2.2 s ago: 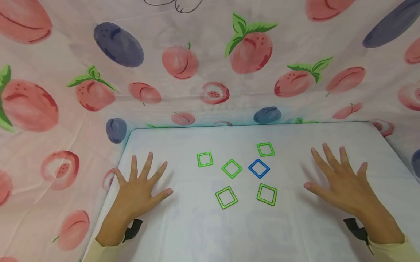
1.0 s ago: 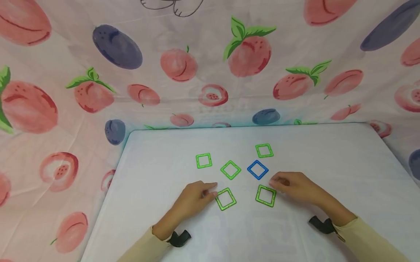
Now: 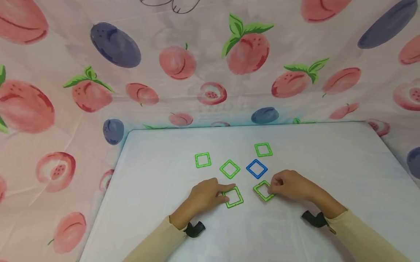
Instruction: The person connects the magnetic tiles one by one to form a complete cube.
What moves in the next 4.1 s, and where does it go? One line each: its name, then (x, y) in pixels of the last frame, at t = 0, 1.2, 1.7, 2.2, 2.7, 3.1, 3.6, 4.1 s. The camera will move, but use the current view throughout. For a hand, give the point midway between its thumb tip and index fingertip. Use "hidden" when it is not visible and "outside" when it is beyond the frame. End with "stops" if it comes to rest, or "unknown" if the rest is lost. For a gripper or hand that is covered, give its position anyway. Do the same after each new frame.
green and red square magnetic tile: (264, 191) (242, 192) (240, 190) (238, 187) (233, 185) stops
left hand: (233, 192) (232, 196) (233, 196) (232, 192) (230, 182) (229, 185) (229, 189) (230, 190)
right hand: (272, 192) (244, 194) (241, 192) (243, 189) (237, 184) (240, 179) (254, 173) (254, 177)

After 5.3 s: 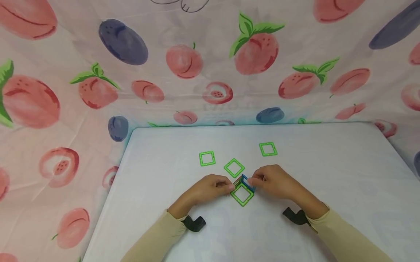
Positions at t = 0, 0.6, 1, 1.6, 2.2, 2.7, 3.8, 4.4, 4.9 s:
green square magnetic tile: (242, 194) (239, 194) (233, 194) (234, 195) (234, 196) (237, 193) stops
green and red square magnetic tile: (236, 184) (231, 188) (225, 191) (225, 192) (225, 193) (229, 194) (232, 197) stops
blue square magnetic tile: (247, 183) (242, 183) (235, 183) stops
green square magnetic tile: (234, 167) (234, 167) (234, 167) (232, 168) (245, 172) (251, 175) (245, 184) stops
left hand: (235, 189) (234, 181) (231, 179) (230, 180) (231, 182) (230, 184) (232, 186) (233, 188) (234, 184)
right hand: (251, 184) (246, 184) (238, 183) (239, 171) (249, 180) (253, 182) (246, 183) stops

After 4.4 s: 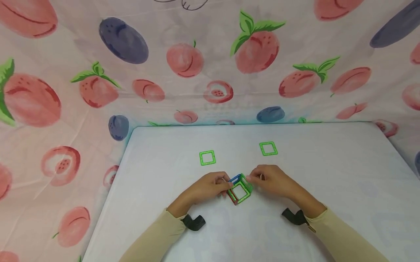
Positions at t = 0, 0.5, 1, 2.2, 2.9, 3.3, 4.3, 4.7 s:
green square magnetic tile: (245, 183) (245, 183) (239, 174) stops
green square magnetic tile: (268, 148) (268, 148) (268, 148) (268, 152) (261, 177) (253, 184) (246, 182) (246, 181)
left hand: (233, 186) (235, 183) (234, 174) (234, 173) (234, 173) (234, 173) stops
right hand: (249, 181) (248, 184) (241, 173) (269, 160) (261, 177) (251, 183) (244, 180) (242, 160)

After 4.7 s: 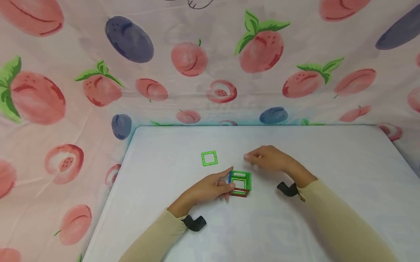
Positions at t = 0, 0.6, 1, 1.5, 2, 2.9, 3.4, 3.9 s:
green square magnetic tile: (209, 158) (212, 157) (238, 158) (248, 158) (238, 178) stops
left hand: (235, 176) (235, 176) (235, 176) (233, 174) (230, 171) (231, 187) stops
right hand: (244, 161) (222, 158) (243, 165) (252, 169) (245, 189) (246, 186) (242, 173) (249, 172)

